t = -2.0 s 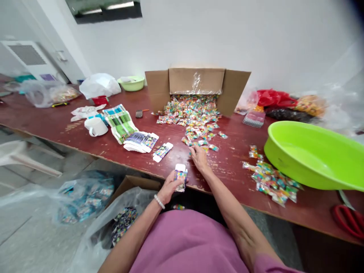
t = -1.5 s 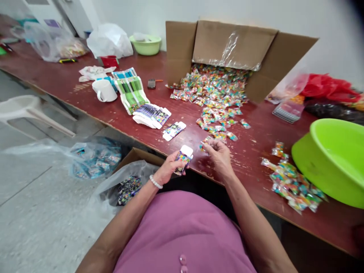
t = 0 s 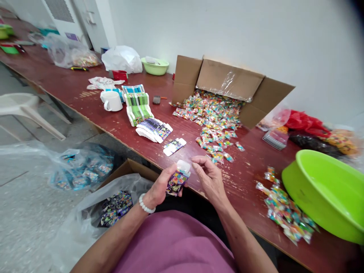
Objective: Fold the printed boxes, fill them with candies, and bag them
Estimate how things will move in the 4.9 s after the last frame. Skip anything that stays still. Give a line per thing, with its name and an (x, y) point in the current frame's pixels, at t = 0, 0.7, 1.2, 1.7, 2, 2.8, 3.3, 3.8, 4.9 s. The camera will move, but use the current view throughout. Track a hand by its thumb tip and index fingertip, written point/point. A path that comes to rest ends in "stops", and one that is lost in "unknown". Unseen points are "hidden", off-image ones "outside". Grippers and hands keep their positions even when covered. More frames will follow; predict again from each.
purple printed candy box: (177, 181) (177, 183) (180, 190) (177, 188) (172, 184) hidden hidden hidden hidden
purple printed candy box: (175, 146) (175, 146) (175, 146) (175, 146) (175, 146) (176, 144) (186, 152) (188, 177) (186, 178)
left hand: (177, 164)/(187, 174) (175, 164)/(188, 175) (179, 165)/(191, 175) (176, 164)/(191, 171) (175, 166)/(181, 163) (177, 149)/(173, 140) (184, 158)/(184, 144) (194, 182)/(196, 186) (199, 181)/(194, 186)
right hand: (193, 165)/(191, 163) (192, 167)/(185, 165) (187, 176)/(183, 175) (184, 174)/(183, 177) (168, 199)/(173, 173) (194, 168)/(192, 166) (198, 163)/(197, 158) (197, 170)/(200, 161) unknown

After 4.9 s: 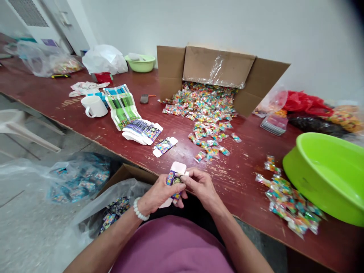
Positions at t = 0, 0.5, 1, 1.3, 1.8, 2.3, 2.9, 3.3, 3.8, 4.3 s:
purple printed candy box: (175, 183) (177, 179) (178, 188) (177, 190) (177, 186) (176, 193) (149, 219) (162, 189) (168, 191) (165, 191)
colorful wrapped candy: (200, 157) (200, 157) (200, 157) (200, 157) (200, 157) (200, 157) (196, 161) (179, 167) (171, 177) hidden
left hand: (188, 185)/(184, 190) (180, 180)/(171, 162) (179, 180)/(179, 173) (177, 174)/(181, 171) (176, 169)/(187, 175) (179, 175)/(184, 170) (149, 223)/(155, 212) (167, 190)/(169, 182) (176, 194)/(177, 181) (167, 175)/(174, 167)

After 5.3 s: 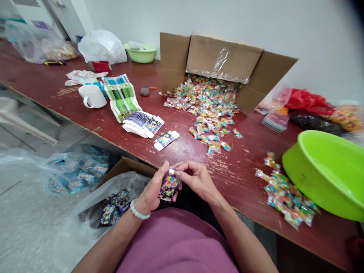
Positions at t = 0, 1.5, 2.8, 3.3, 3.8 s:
purple printed candy box: (166, 140) (166, 140) (181, 150) (188, 158) (188, 155)
purple printed candy box: hidden hidden (173, 140) (173, 140) (171, 148)
left hand: (169, 163)/(184, 166) (147, 158)/(143, 149) (177, 158)/(179, 140) (187, 168)/(181, 148) (175, 155)/(173, 150)
right hand: (175, 173)/(178, 176) (181, 164)/(179, 159) (188, 156)/(194, 147) (188, 159)/(188, 150) (187, 156)/(193, 144)

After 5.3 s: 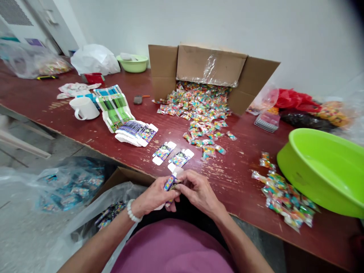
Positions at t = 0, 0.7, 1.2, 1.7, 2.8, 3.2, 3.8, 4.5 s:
purple printed candy box: (170, 184) (176, 178) (178, 191) (174, 197) (175, 193) (176, 188) (172, 181) (181, 200)
colorful wrapped candy: (209, 151) (209, 151) (209, 151) (209, 151) (209, 151) (209, 151) (201, 155) (192, 183)
left hand: (183, 196)/(181, 192) (180, 181)/(166, 163) (177, 180)/(175, 174) (173, 172)/(183, 184) (178, 171)/(185, 171) (179, 174)/(182, 170) (174, 175)/(169, 168) (188, 197)/(187, 191)
right hand: (177, 186)/(177, 186) (181, 173)/(183, 164) (182, 173)/(182, 170) (181, 177)/(179, 179) (181, 179)/(181, 184) (186, 169)/(185, 168) (202, 155)/(199, 156) (189, 174)/(190, 173)

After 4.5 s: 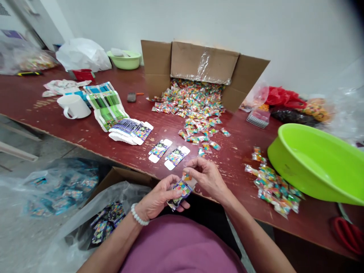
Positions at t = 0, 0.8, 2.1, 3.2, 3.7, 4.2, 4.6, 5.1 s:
purple printed candy box: (177, 156) (177, 156) (177, 156) (177, 156) (177, 156) (174, 160) (175, 168) (171, 180)
purple printed candy box: (179, 193) (178, 190) (172, 187) (169, 191) (153, 191) hidden hidden hidden
colorful wrapped candy: (188, 178) (180, 177) hidden hidden hidden hidden hidden hidden
left hand: (185, 192)/(184, 186) (185, 189)/(186, 180) (177, 173)/(181, 168) (172, 172)/(181, 166) (155, 171)/(160, 169) (128, 185)/(124, 175) (173, 171)/(173, 170) unknown
right hand: (185, 170)/(187, 169) (183, 174)/(180, 175) (178, 179)/(179, 172) (167, 193)/(170, 178) (151, 208)/(151, 174) (174, 165)/(182, 155) (179, 170)/(184, 162) (176, 175)/(181, 174)

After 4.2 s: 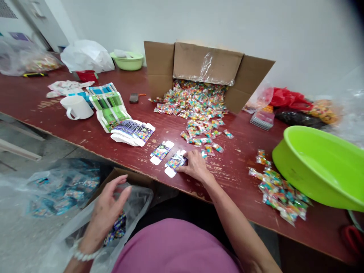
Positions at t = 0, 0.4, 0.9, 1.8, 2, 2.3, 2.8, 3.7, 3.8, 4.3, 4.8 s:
purple printed candy box: (176, 162) (177, 171) (173, 184) (175, 188) (175, 190) (171, 184) (176, 183) (181, 189) (180, 190) stops
left hand: (129, 188)/(125, 178) (175, 175)/(175, 173) unknown
right hand: (176, 168)/(184, 157) (181, 173)/(186, 164) (178, 179)/(183, 178) (177, 195)/(177, 194) (177, 206)/(171, 199) (179, 191)/(174, 181) (183, 174)/(179, 176) (185, 172)/(186, 176) (185, 172)/(187, 174) (185, 176)/(182, 177) (183, 174)/(184, 178)

